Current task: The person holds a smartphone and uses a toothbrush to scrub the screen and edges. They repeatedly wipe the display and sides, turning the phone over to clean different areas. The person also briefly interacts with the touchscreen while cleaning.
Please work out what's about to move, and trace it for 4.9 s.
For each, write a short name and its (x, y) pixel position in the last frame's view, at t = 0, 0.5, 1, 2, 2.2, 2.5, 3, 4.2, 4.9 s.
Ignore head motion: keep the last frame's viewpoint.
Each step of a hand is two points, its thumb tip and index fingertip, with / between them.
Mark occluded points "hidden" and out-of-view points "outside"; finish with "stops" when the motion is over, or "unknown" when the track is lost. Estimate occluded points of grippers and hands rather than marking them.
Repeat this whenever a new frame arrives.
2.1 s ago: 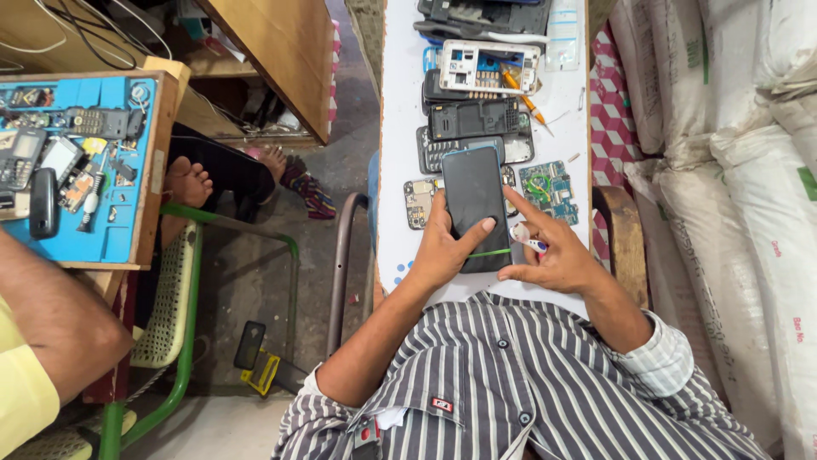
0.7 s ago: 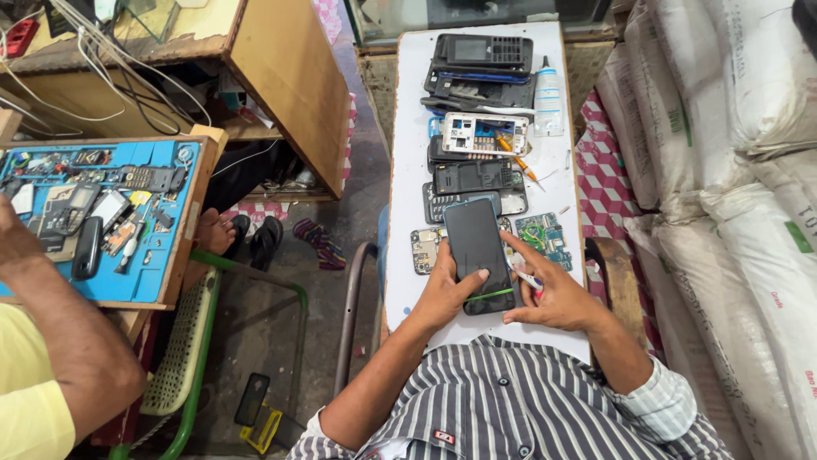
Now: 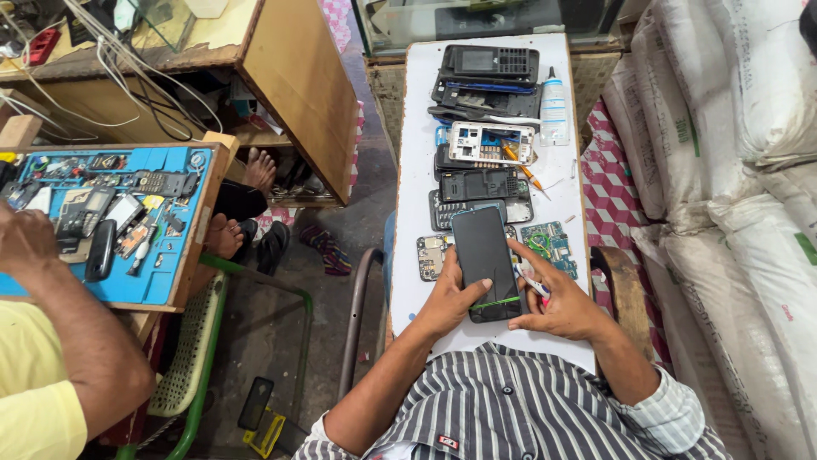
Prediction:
blue smartphone with green rubber band: (486, 263) (487, 263) (487, 261) (487, 261) (486, 261) (486, 260) (481, 257) (480, 251) (477, 246)
pink, white and blue toothbrush: (537, 289) (537, 287) (540, 284) (540, 284) (539, 284) (539, 284) hidden (534, 277) (547, 263)
left hand: (488, 283)/(477, 241) (485, 278)/(476, 241) (486, 277)/(478, 244) (476, 258)/(480, 239) (478, 261)/(478, 236) (487, 271)/(478, 240) (479, 278)/(472, 237) (486, 274)/(472, 233) (471, 273)/(468, 230)
right hand: (510, 331)/(508, 243) (512, 330)/(511, 242) (514, 326)/(513, 242) (514, 325)/(513, 241) (513, 325)/(512, 241) (513, 324)/(513, 240) (508, 325)/(508, 240) (505, 320)/(503, 233) (513, 278)/(508, 243)

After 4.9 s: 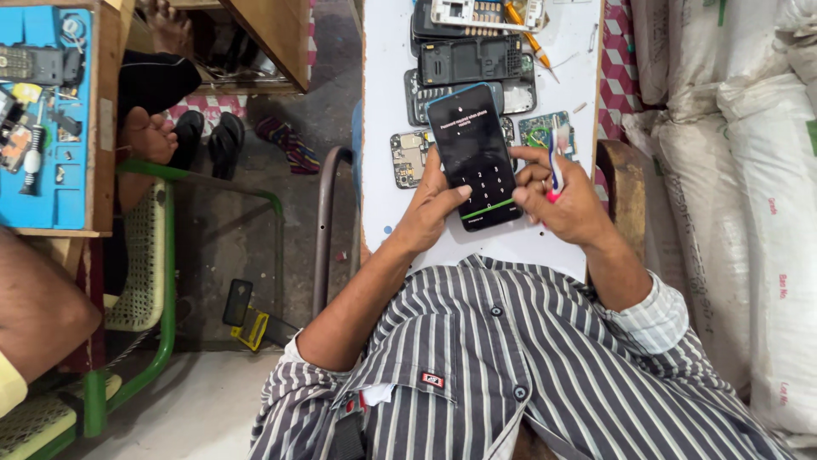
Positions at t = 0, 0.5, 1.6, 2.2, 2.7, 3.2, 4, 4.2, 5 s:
blue smartphone with green rubber band: (474, 156) (471, 155) (480, 163) (488, 173) (491, 176) (491, 202) (512, 195) (507, 190) (473, 176)
pink, white and blue toothbrush: (557, 176) (547, 182) (546, 190) (567, 193) (574, 195) (575, 192) (575, 189) (569, 192) (564, 193)
left hand: (466, 191)/(464, 136) (446, 174)/(456, 132) (459, 183)/(458, 133) (465, 197)/(457, 133) (463, 196)/(463, 149) (455, 197)/(473, 175) (508, 276)/(487, 166) (504, 258)/(486, 162) (485, 228)/(461, 151)
right hand: (514, 194)/(510, 152) (507, 215)/(505, 155) (512, 236)/(511, 153) (530, 241)/(520, 159) (536, 227)/(528, 157) (547, 190)/(526, 178) (546, 190)/(536, 141) (541, 198)/(535, 142) (532, 209)/(514, 157)

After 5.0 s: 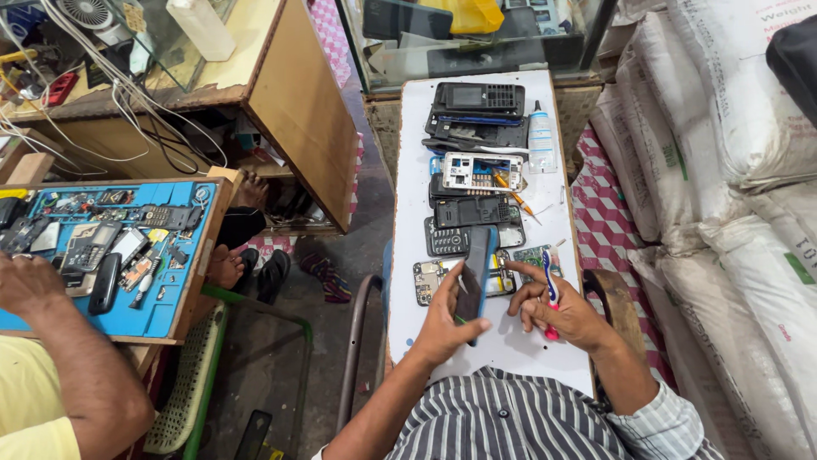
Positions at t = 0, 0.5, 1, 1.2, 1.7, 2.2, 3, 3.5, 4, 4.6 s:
blue smartphone with green rubber band: (476, 281) (450, 269) (451, 273) (454, 275) (470, 280) (466, 279) (464, 277) (468, 283) (478, 289) (479, 286)
pink, white and blue toothbrush: (553, 294) (530, 295) (516, 292) (519, 291) (526, 280) (518, 268) (511, 265) (536, 268) (518, 329) (514, 326)
left hand: (488, 323)/(466, 262) (417, 263)/(481, 256) (416, 267)/(486, 263) (419, 272)/(488, 267) (444, 277)/(494, 277) (439, 273)/(487, 286) (438, 269)/(487, 286) (439, 273)/(494, 282) (450, 282)/(495, 296) (451, 277)/(495, 297)
right hand: (527, 306)/(509, 266) (508, 308)/(498, 273) (520, 296)/(500, 270) (513, 298)/(499, 273) (514, 286)/(522, 256) (530, 280)/(511, 265) (529, 279)/(510, 265) (541, 274)/(535, 250) (513, 301)/(496, 266) (507, 299)/(494, 266)

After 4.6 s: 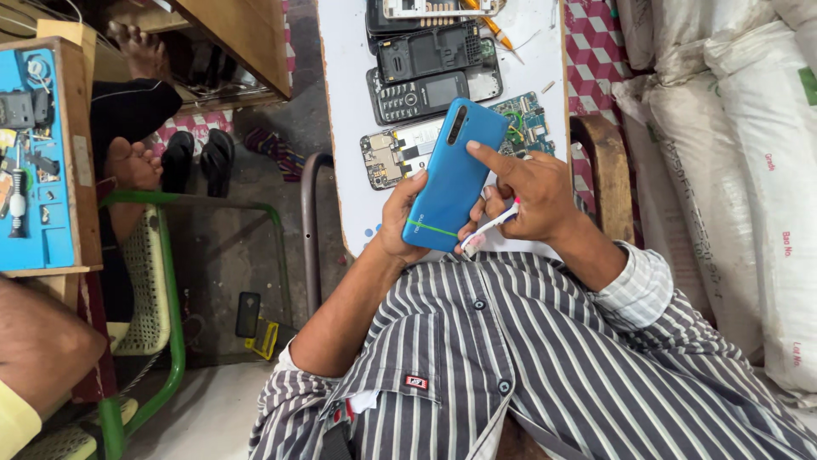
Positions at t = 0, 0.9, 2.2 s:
blue smartphone with green rubber band: (456, 175) (439, 169) (438, 173)
left hand: (418, 168)/(477, 186) (394, 158)/(465, 162) (398, 163)/(467, 166)
right hand: (491, 187)/(473, 147) (479, 201)/(461, 164) (492, 198)/(474, 176)

